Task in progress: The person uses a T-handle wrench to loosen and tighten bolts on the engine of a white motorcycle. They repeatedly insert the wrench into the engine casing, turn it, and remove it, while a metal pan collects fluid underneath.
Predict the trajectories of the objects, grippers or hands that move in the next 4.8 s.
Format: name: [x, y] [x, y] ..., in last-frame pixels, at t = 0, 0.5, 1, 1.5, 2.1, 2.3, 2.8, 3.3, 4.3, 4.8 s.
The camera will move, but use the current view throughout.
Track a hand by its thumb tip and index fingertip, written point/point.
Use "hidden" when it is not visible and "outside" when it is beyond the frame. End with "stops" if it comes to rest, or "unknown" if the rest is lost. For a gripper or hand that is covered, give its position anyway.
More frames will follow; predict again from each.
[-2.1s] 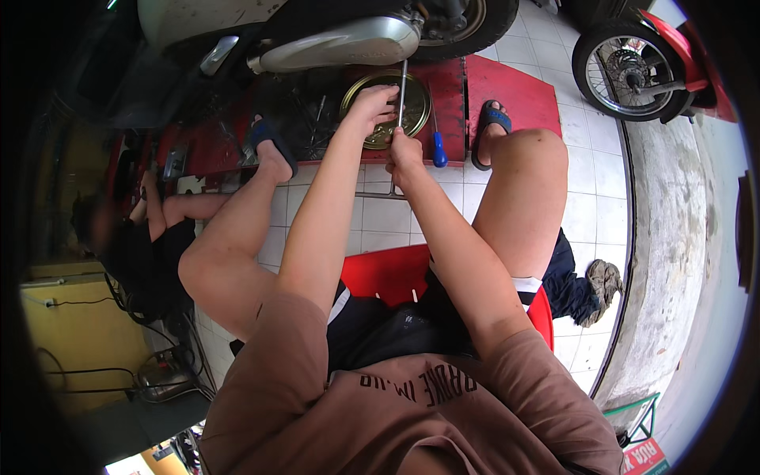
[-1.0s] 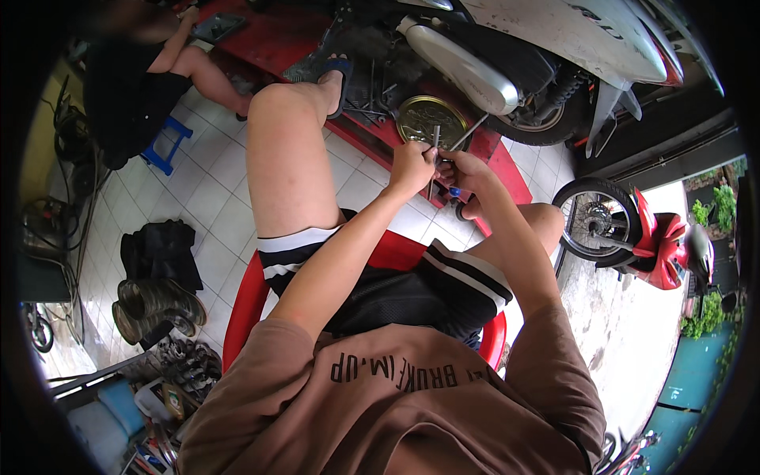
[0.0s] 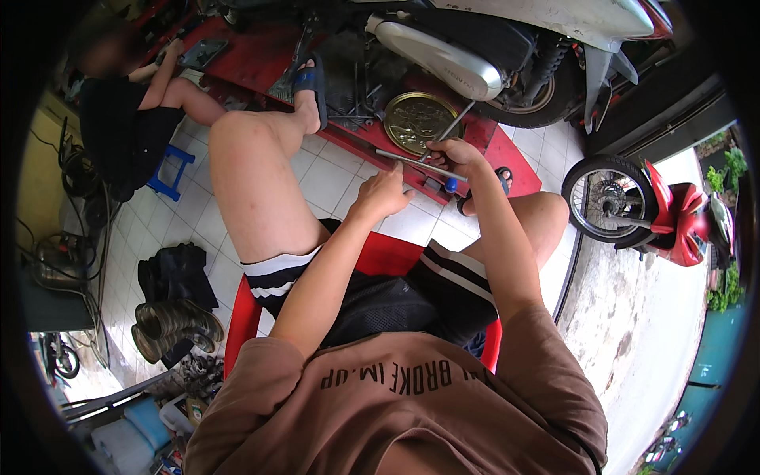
left hand: [411, 191]/[400, 156] [428, 185]/[422, 149] [437, 204]/[439, 170] [419, 192]/[416, 156] [425, 199]/[428, 165] [429, 187]/[427, 155] [432, 201]/[432, 159] [421, 198]/[418, 162] [426, 161]/[412, 145] [420, 169]/[417, 144]

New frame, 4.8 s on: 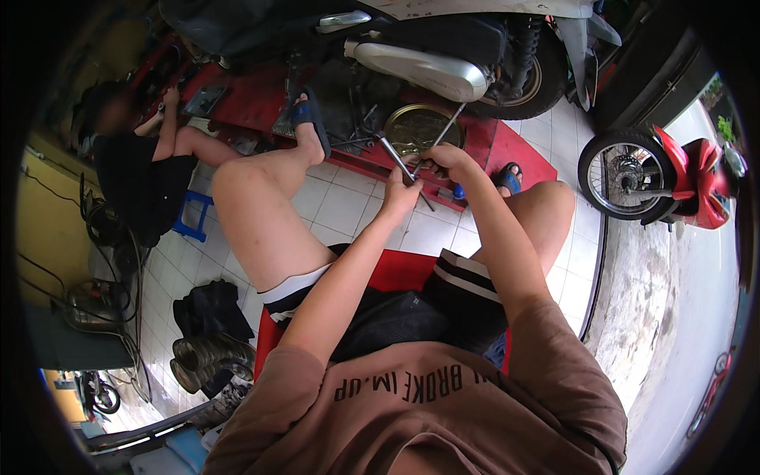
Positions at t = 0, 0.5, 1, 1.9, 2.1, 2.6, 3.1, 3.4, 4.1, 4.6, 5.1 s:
metal T-handle socket wrench: [436, 142] [447, 145] [451, 146] [452, 147] [452, 147] [451, 147] [453, 146] [452, 148] [451, 149] [460, 150] [454, 145]
left hand: [423, 182]/[416, 158] [420, 190]/[425, 183] [430, 191]/[432, 179] [430, 191]/[435, 182] [430, 190]/[435, 182] [431, 191]/[435, 183] [436, 191]/[438, 187] [434, 196]/[434, 187] [426, 195]/[434, 182] [437, 201]/[440, 190] [431, 208]/[422, 190]
right hand: [420, 156]/[421, 161] [428, 160]/[429, 167] [435, 159]/[437, 169] [441, 162]/[441, 172] [440, 160]/[440, 170] [441, 162]/[443, 171] [443, 164]/[445, 171] [440, 163]/[444, 173] [439, 165]/[442, 173] [448, 164]/[450, 171] [442, 159]/[445, 165]

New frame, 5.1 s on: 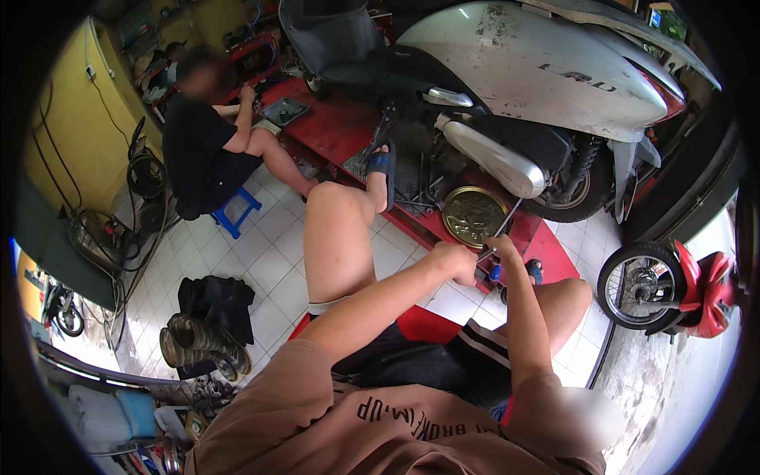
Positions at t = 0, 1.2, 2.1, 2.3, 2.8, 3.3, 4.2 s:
left hand: [471, 280]/[465, 263] [456, 212]/[459, 198] [483, 242]/[487, 238] [480, 239]/[487, 237] [479, 235]/[482, 232] [484, 241]/[481, 240] [482, 256]/[489, 252]

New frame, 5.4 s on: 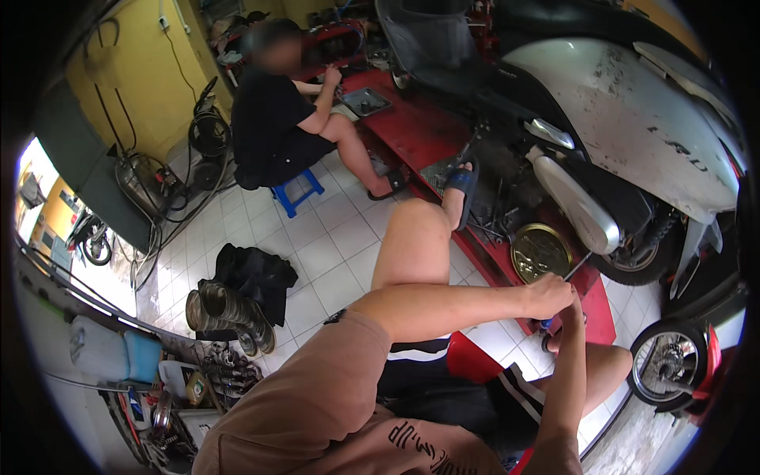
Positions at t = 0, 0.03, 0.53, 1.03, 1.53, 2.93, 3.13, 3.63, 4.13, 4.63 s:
left hand: [555, 301]/[559, 297] [553, 301]/[557, 296] [551, 300]/[550, 295] [545, 309]/[541, 304] [536, 313]/[534, 308] [546, 309]/[550, 304] [543, 309]/[550, 305] [540, 310]/[545, 306] stops

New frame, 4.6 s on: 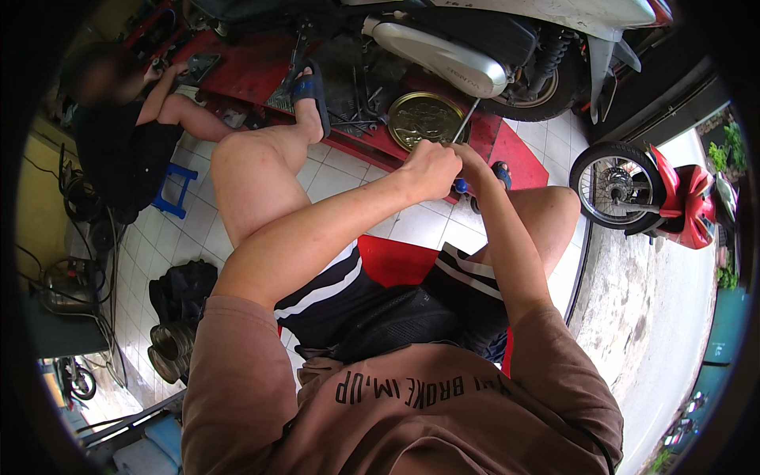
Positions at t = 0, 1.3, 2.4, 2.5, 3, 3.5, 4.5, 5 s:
metal T-handle socket wrench: [454, 141] [468, 143] [447, 141] [460, 130] [461, 146] [494, 127] [497, 128] [503, 131]
left hand: [447, 175]/[443, 172] [440, 190]/[445, 176] [440, 195]/[436, 195] [431, 189]/[429, 185] [439, 197]/[442, 202] [458, 183]/[455, 181] [458, 184]/[459, 184] [490, 187]/[486, 173]
right hand: [437, 152]/[435, 155] [458, 145]/[451, 148] [441, 146]/[436, 148] [436, 141]/[432, 143] [451, 153]/[440, 157] [491, 125]/[487, 136] [493, 127]/[491, 138] [496, 123]/[497, 136]

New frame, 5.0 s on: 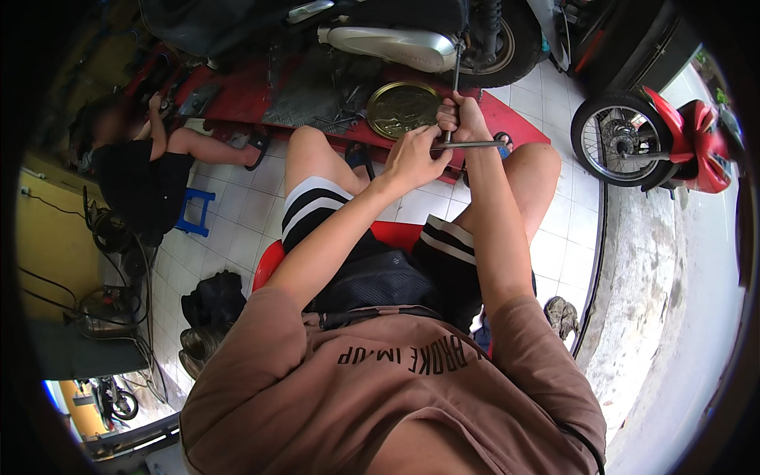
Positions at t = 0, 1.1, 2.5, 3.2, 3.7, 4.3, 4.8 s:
metal T-handle socket wrench: [454, 95] [423, 98] [424, 87] [424, 88] [433, 78] [435, 87] [467, 97]
left hand: [447, 150]/[441, 138] [425, 119]/[432, 132] [414, 138]/[386, 97] [416, 154]/[407, 120] [420, 158]/[414, 114] [397, 148]/[394, 140] [451, 57]/[450, 43]
right hand: [452, 90]/[453, 102] [416, 105]/[410, 113] [422, 87]/[417, 96] [422, 83]/[418, 94] [421, 82]/[418, 93] [430, 81]/[426, 92] [467, 94]/[461, 104]

